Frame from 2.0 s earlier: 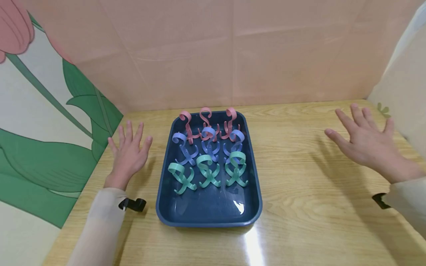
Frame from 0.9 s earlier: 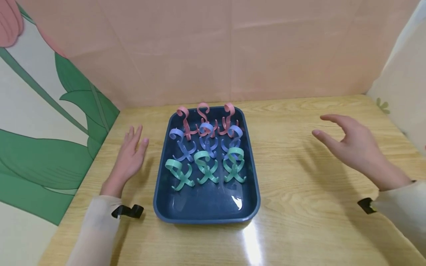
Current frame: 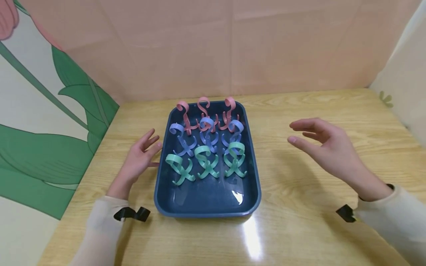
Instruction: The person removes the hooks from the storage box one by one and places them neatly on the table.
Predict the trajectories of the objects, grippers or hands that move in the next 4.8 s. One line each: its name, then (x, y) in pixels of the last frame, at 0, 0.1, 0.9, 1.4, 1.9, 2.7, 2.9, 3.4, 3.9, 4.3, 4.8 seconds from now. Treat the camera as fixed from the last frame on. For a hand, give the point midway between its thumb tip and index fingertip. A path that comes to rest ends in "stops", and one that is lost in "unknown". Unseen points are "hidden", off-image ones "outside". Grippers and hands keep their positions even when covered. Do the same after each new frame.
green plastic four-prong hook: (235, 160) (235, 160) (235, 160) (235, 160) (234, 161) (235, 163) (234, 163) (237, 164) (243, 161) (264, 149) (280, 138)
left hand: (166, 135) (169, 136) (174, 136) stops
right hand: (300, 134) (295, 136) (263, 145) (245, 148) (237, 149) (237, 154) (237, 155) (241, 154) (250, 150) (273, 137) (289, 125)

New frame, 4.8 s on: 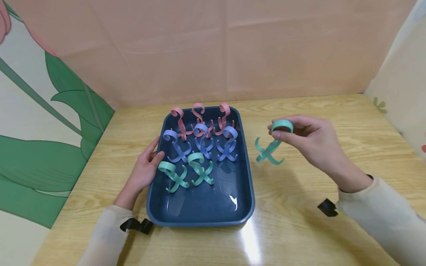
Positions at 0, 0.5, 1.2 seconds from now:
green plastic four-prong hook: (274, 144) (273, 131) (265, 119)
right hand: (282, 131) (280, 118) (271, 106)

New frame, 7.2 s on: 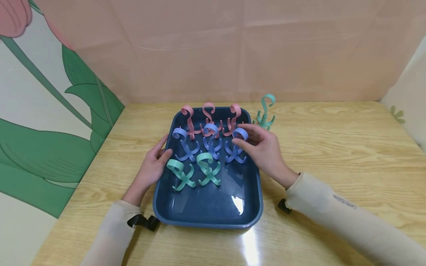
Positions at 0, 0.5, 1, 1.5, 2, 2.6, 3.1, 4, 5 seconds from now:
blue plastic four-prong hook: (236, 146) (237, 147) (238, 146) (237, 147) (239, 145) (246, 142) (258, 137) (290, 128) (302, 116)
right hand: (244, 134) (242, 133) (242, 133) (243, 134) (245, 131) (257, 125) (271, 122) (304, 112) (312, 100)

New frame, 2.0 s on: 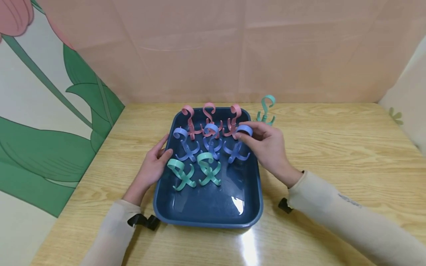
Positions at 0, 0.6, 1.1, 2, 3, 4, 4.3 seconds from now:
blue plastic four-prong hook: (239, 145) (246, 142) (258, 138) (290, 128) (302, 117) (294, 116) (293, 116)
right hand: (246, 131) (257, 126) (271, 122) (304, 113) (312, 101) (302, 101) (302, 101)

